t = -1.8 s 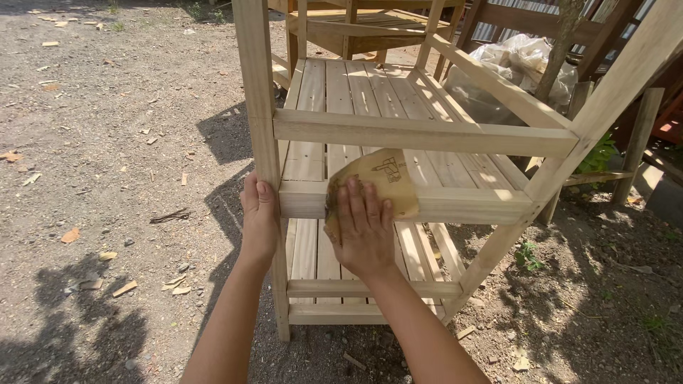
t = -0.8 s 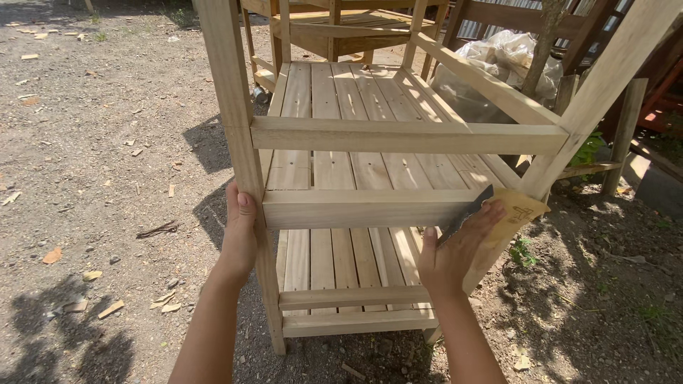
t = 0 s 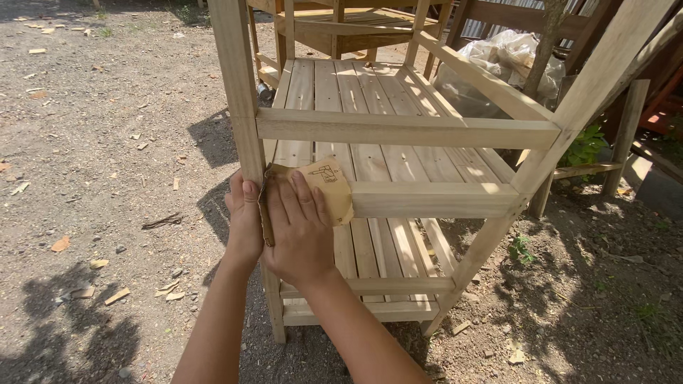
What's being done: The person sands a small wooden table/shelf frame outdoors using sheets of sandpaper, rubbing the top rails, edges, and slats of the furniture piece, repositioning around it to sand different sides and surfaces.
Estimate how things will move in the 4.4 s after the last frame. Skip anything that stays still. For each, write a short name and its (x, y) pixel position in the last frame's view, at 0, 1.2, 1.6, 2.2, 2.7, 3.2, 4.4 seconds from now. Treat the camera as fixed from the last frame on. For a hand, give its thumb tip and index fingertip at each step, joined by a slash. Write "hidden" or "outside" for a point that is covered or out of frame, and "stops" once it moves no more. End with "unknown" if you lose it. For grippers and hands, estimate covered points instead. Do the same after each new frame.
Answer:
black and tan sandpaper sheet: (309, 197) (424, 133) (421, 155) hidden hidden outside outside
left hand: (246, 180)/(255, 165) (354, 145)/(349, 112) (322, 109)/(336, 56) unknown
right hand: (279, 225)/(291, 189) (394, 149)/(385, 112) (388, 164)/(379, 137) unknown

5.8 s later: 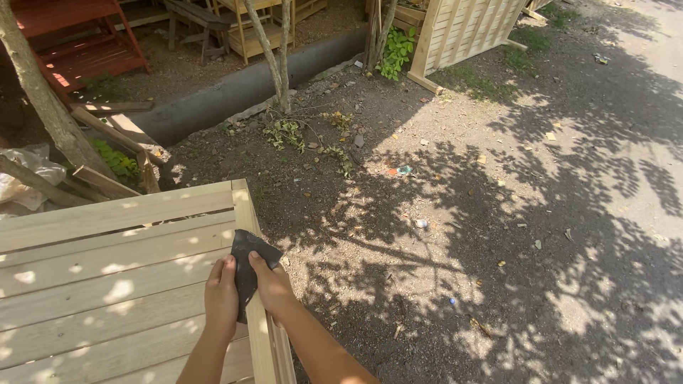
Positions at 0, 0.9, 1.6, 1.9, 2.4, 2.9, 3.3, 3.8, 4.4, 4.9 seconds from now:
black and tan sandpaper sheet: (251, 267) (256, 238) (263, 174) (276, 173) (220, 250) (273, 207) (172, 301) (167, 317) (291, 269) (290, 271)
left hand: (227, 259)/(237, 256) (232, 249)/(241, 248) (252, 174)/(254, 181) (256, 183)/(267, 188) (85, 304)/(85, 292) (96, 322)/(62, 307) (55, 332)/(47, 322) (79, 329)/(70, 312) (213, 273)/(199, 252) (217, 277)/(201, 254)
right hand: (253, 254)/(245, 260) (259, 231)/(249, 236) (269, 169)/(261, 181) (274, 153)/(285, 165) (180, 268)/(184, 241) (244, 210)/(249, 187) (151, 337)/(128, 321) (143, 349)/(124, 325) (267, 277)/(262, 250) (266, 284)/(263, 259)

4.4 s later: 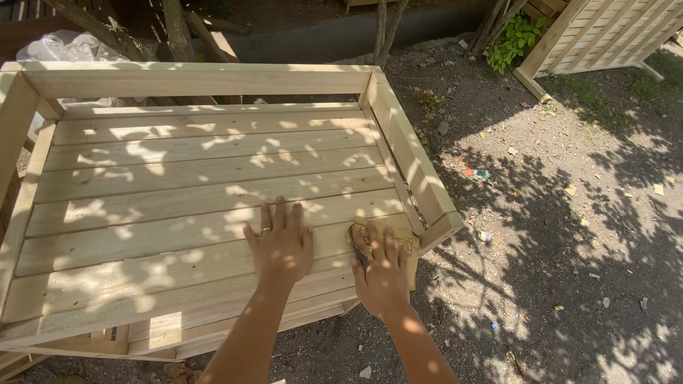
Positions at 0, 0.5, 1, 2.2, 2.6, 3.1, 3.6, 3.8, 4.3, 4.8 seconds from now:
black and tan sandpaper sheet: (384, 252) (381, 252) (383, 254) (325, 278) (369, 216) (419, 189) (396, 215) (409, 186) (407, 200) (406, 213)
left hand: (307, 230)/(295, 202) (309, 235)/(296, 205) (309, 233)/(297, 205) (288, 216)/(311, 220) (375, 221)/(361, 210) (422, 208)/(420, 200) (407, 237)/(397, 212) (418, 215)/(406, 186) (415, 228)/(404, 196) (414, 226)/(402, 206)
right hand: (357, 252)/(357, 221) (354, 258)/(353, 230) (353, 261)/(354, 231) (338, 256)/(330, 265) (428, 166)/(413, 159) (409, 172)/(390, 176) (399, 173)/(383, 177) (401, 169)/(381, 174) (396, 170)/(382, 169) (397, 175)/(383, 168)

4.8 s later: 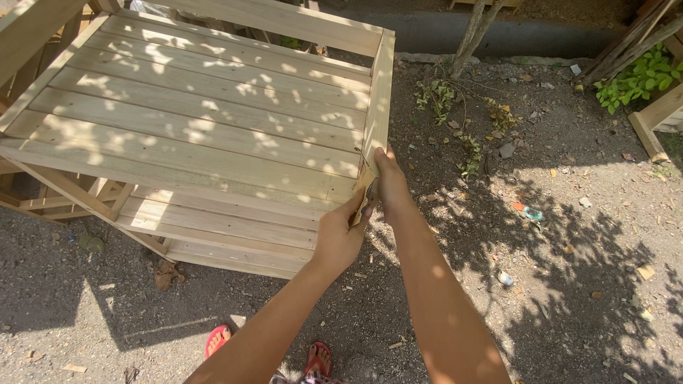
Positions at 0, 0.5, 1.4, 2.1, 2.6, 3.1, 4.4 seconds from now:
black and tan sandpaper sheet: (365, 192) (335, 206) (366, 178) (347, 196) (369, 171) (328, 158) (366, 172)
left hand: (366, 208)/(366, 185) (334, 235)/(337, 191) (362, 205)/(367, 197) (354, 211)/(355, 223) (369, 197)/(373, 199) (338, 185)/(338, 194) (357, 202)/(364, 188)
right hand: (381, 157)/(376, 149) (381, 152)/(370, 154) (386, 154)/(383, 155) (379, 174)/(370, 146) (383, 169)/(368, 163) (384, 163)/(376, 138) (388, 161)/(378, 139)

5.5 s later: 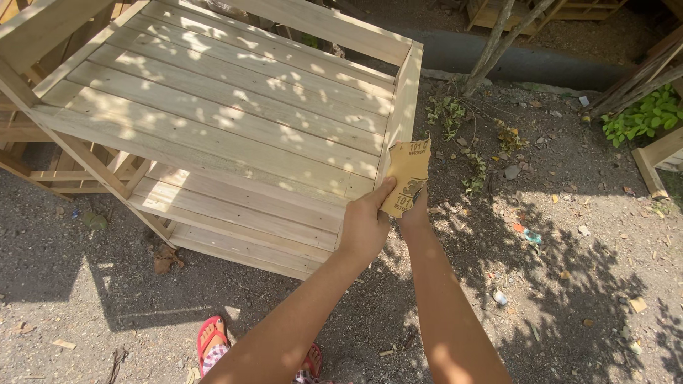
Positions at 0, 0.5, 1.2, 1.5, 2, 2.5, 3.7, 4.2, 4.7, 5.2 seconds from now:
black and tan sandpaper sheet: (407, 177) (395, 177) (379, 188) (370, 191) (356, 187) (348, 202) (381, 187) (379, 200) (344, 211) (307, 198)
left hand: (378, 212)/(391, 178) (383, 208)/(388, 175) (369, 225)/(373, 208) (371, 230)/(369, 202) (389, 219)/(387, 218) (384, 215)/(383, 198) (367, 214)/(371, 200) (367, 228)/(379, 187) (340, 224)/(350, 198) (301, 216)/(319, 184)

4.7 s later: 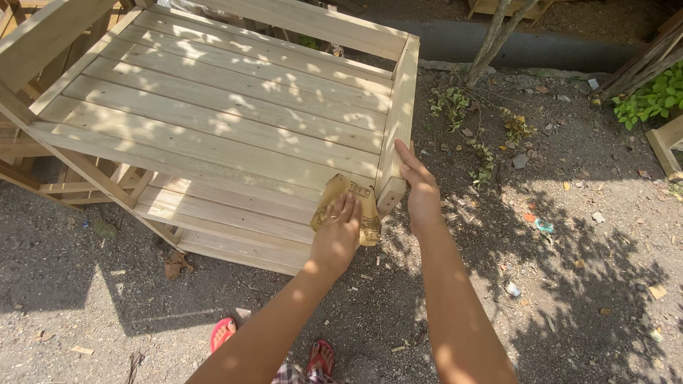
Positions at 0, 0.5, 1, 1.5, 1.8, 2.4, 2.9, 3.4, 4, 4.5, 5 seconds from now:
black and tan sandpaper sheet: (347, 209) (309, 197) (314, 161) (427, 168) (430, 156) (399, 169) (395, 157) (393, 170) (395, 180) (316, 109) (36, 37)
left hand: (344, 222)/(353, 196) (304, 216)/(321, 183) (299, 187)/(311, 172) (402, 188)/(397, 139) (418, 204)/(384, 160) (403, 208)/(382, 157) (379, 191)/(383, 177) (382, 190)/(386, 171) (387, 190)/(388, 174) (293, 154)/(286, 131) (51, 109)/outside
right hand: (404, 168)/(395, 144) (403, 169)/(395, 144) (413, 165)/(402, 145) (452, 175)/(444, 162) (434, 174)/(432, 169) (386, 175)/(390, 152) (382, 177)/(391, 154) (384, 187)/(397, 155) (390, 197)/(391, 189) (313, 134)/(320, 104) (49, 79)/(28, 40)

